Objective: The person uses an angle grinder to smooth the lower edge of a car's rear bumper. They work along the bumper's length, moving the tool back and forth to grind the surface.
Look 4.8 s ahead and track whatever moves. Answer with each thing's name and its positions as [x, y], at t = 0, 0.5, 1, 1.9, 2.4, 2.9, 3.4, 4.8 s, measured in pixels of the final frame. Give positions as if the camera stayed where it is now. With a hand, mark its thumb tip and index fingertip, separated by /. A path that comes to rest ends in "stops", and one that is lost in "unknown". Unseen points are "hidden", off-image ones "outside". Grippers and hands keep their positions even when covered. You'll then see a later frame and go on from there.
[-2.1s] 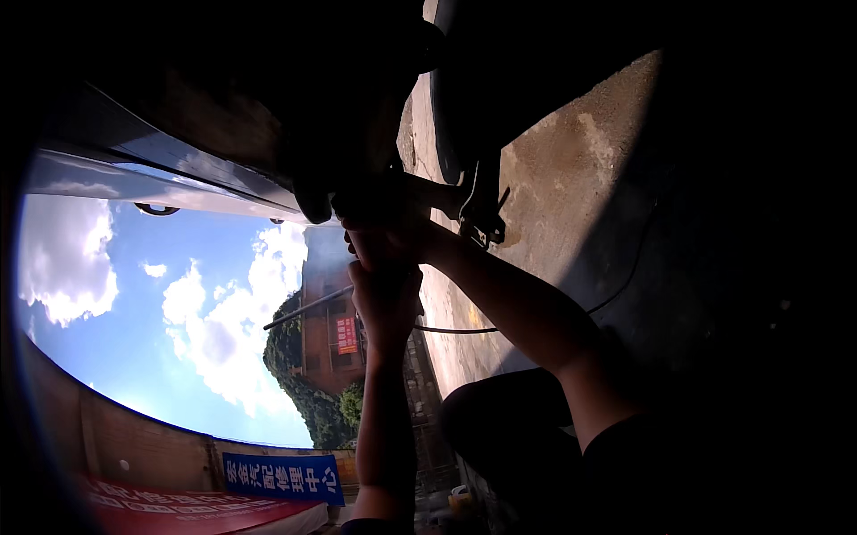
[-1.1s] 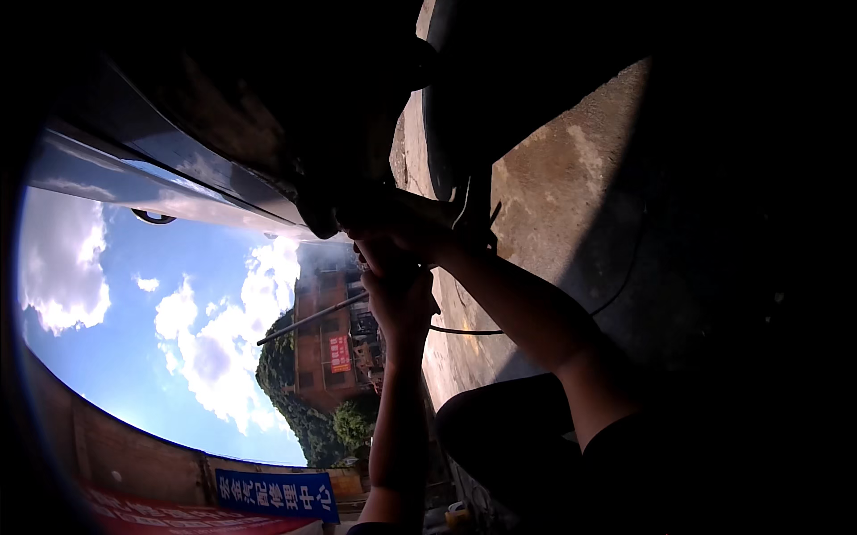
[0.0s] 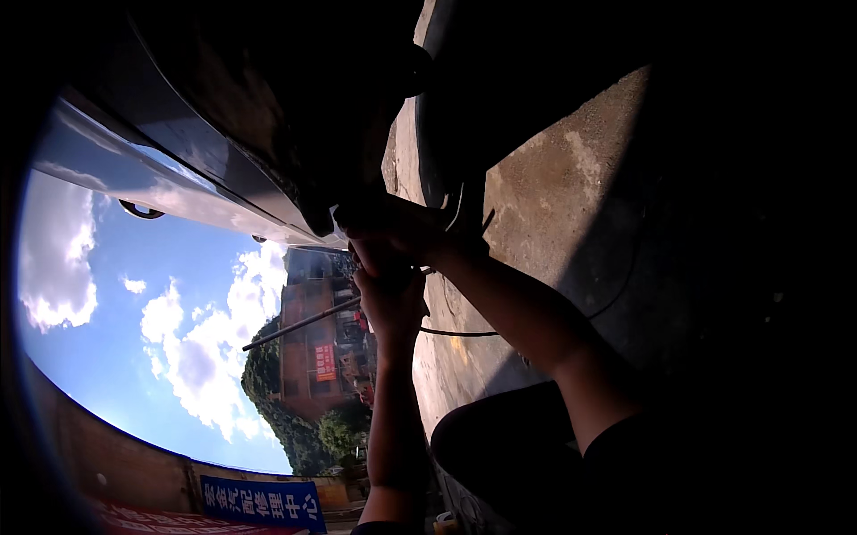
orange and grey corded angle grinder: [374, 250] [373, 255] [372, 247] [467, 261] [590, 221] [630, 160] [493, 229] [363, 217]
left hand: [417, 268]/[383, 264] [412, 269]/[378, 270] [408, 266]/[378, 264] [514, 281]/[497, 271] [607, 269]/[603, 257] [632, 246]/[608, 195] [513, 279]/[487, 265] [404, 258]/[372, 250]
right hand: [348, 223]/[346, 224] [348, 229]/[347, 239] [349, 222]/[346, 223] [456, 241]/[454, 241] [592, 201]/[593, 199] [633, 145]/[623, 138] [482, 219]/[477, 213] [342, 207]/[335, 202]

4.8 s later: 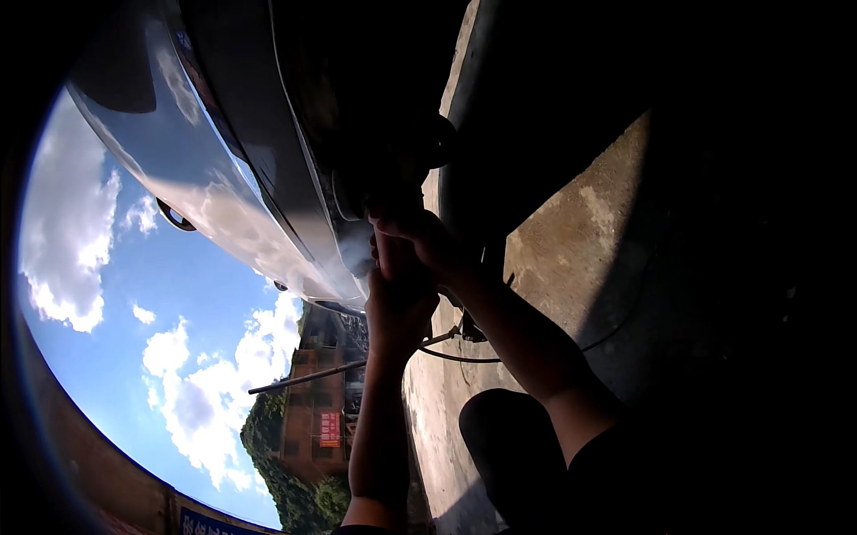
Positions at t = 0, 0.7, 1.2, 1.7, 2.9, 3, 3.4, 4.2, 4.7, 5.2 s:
orange and grey corded angle grinder: [392, 242] [395, 245] [391, 236] [393, 219] [414, 229] [439, 237] [563, 254] [571, 253] [591, 257] [579, 263]
left hand: [428, 287]/[397, 279] [428, 287]/[395, 281] [428, 278]/[399, 272] [432, 270]/[395, 262] [458, 272]/[429, 258] [475, 278]/[449, 258] [580, 330]/[561, 287] [563, 339]/[578, 308] [571, 349]/[588, 316] [564, 351]/[584, 320]
right hand: [377, 224]/[368, 225] [375, 224]/[370, 229] [376, 214]/[368, 214] [375, 204]/[368, 204] [399, 219]/[395, 217] [419, 226]/[415, 220] [549, 240]/[556, 236] [567, 223]/[571, 226] [577, 232]/[581, 226] [570, 239]/[573, 233]

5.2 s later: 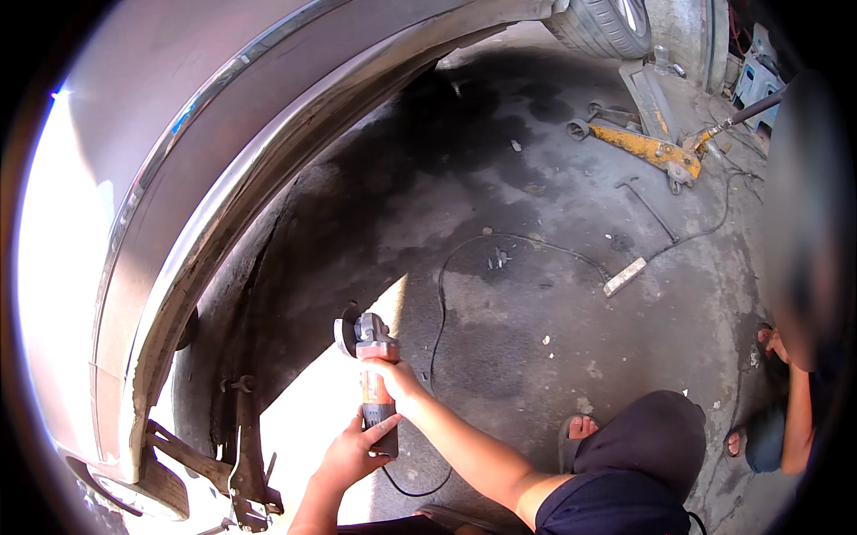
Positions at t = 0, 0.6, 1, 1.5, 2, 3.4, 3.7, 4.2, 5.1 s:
orange and grey corded angle grinder: [378, 377] [392, 378] [388, 372] [391, 359] [257, 355] [236, 342] [235, 338] [232, 327] [219, 358]
left hand: [389, 461]/[401, 417] [399, 460]/[414, 421] [402, 455]/[416, 417] [406, 451]/[400, 398] [299, 415]/[263, 405] [268, 409]/[235, 392] [271, 401]/[228, 392] [270, 391]/[231, 382] [248, 424]/[213, 417]
right hand: [364, 361]/[363, 360] [382, 360]/[376, 363] [379, 358]/[376, 356] [375, 347]/[372, 346] [252, 330]/[234, 326] [238, 295]/[211, 298] [239, 291]/[212, 299] [235, 288]/[208, 298] [214, 307]/[196, 320]

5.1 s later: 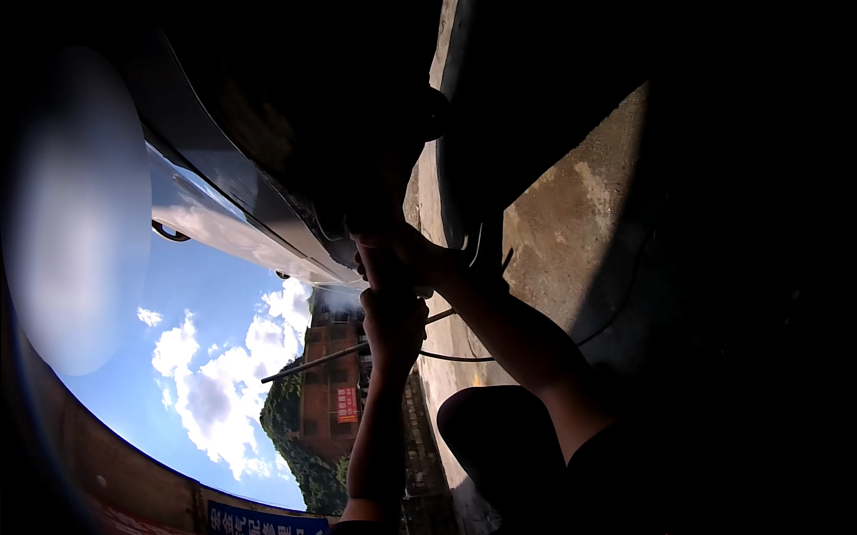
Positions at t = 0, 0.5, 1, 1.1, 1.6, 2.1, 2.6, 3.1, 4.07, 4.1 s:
orange and grey corded angle grinder: [382, 255] [382, 273] [372, 255] [371, 256] [373, 271] [367, 258] [369, 272] stops
left hand: [416, 302]/[387, 299] [414, 313]/[391, 306] [404, 302]/[378, 293] [405, 303]/[378, 296] [399, 317]/[374, 304] [401, 309]/[371, 301] [395, 319]/[369, 313] stops
right hand: [353, 230]/[350, 234] [357, 250]/[352, 249] [352, 238]/[346, 242] [351, 237]/[346, 242] [345, 231]/[340, 231] [352, 232]/[344, 231] [351, 251]/[345, 258] [350, 250]/[341, 251] [356, 251]/[349, 259] [355, 252]/[348, 259]

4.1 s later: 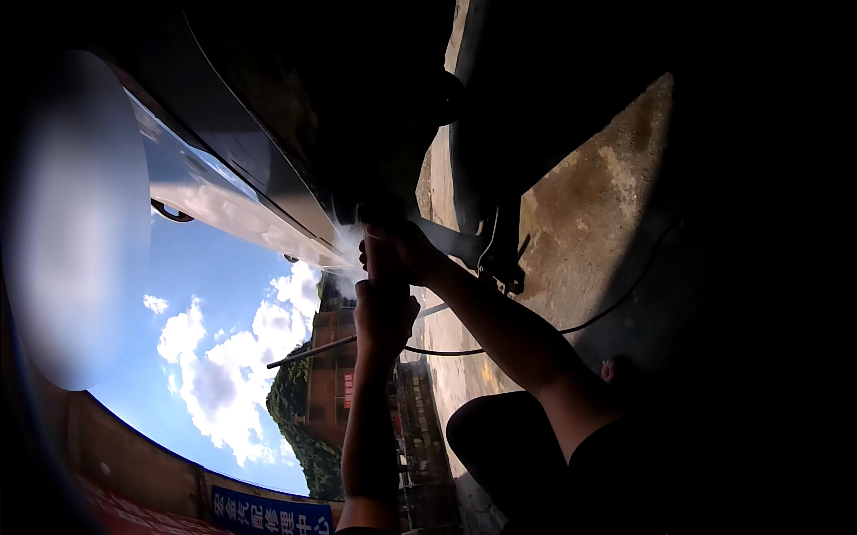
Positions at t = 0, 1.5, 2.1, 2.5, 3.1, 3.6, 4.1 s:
orange and grey corded angle grinder: [384, 249] [640, 249] [595, 245] [534, 176] [463, 107] [466, 85] [471, 86]
left hand: [413, 297]/[384, 290] [634, 307]/[642, 295] [613, 316]/[605, 284] [597, 233]/[564, 188] [562, 139]/[485, 75] [570, 127]/[500, 67] [576, 122]/[499, 60]
right hand: [374, 227]/[365, 236] [643, 223]/[641, 222] [577, 237]/[581, 232] [514, 204]/[525, 167] [455, 156]/[440, 100] [461, 129]/[447, 84] [458, 140]/[444, 81]

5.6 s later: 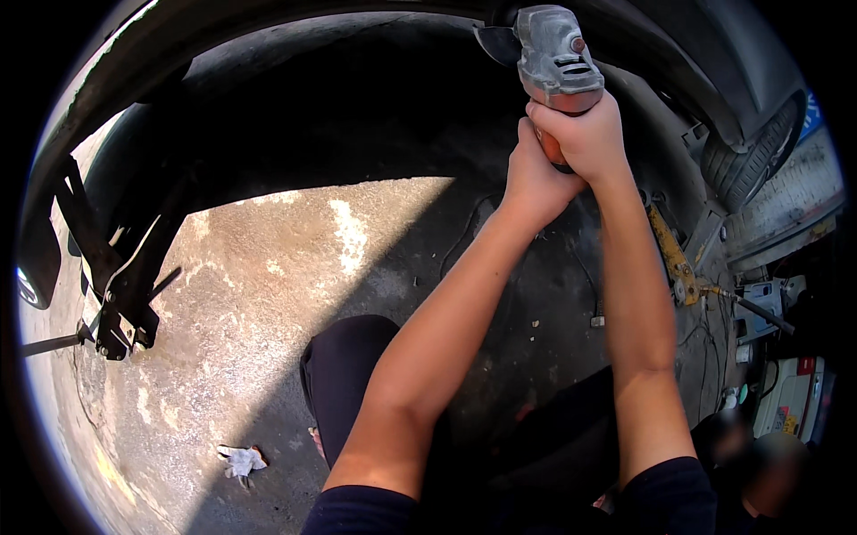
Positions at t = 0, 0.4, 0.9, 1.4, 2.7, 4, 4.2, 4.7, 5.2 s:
orange and grey corded angle grinder: [565, 107] [566, 109] [551, 101] [541, 102] [542, 102] [540, 99] [537, 97] [526, 97] [517, 95]
left hand: [593, 172]/[545, 122] [595, 173]/[548, 125] [592, 171]/[540, 114] [582, 165]/[533, 111] [583, 170]/[530, 111] [579, 168]/[527, 115] [576, 167]/[525, 114] [572, 165]/[522, 99] [561, 163]/[511, 98]
right hand: [533, 107]/[546, 88] [534, 111]/[548, 89] [523, 105]/[537, 85] [513, 105]/[528, 82] [514, 103]/[529, 82] [509, 103]/[525, 82] [505, 105]/[524, 80] [493, 105]/[517, 76] [482, 104]/[506, 74]

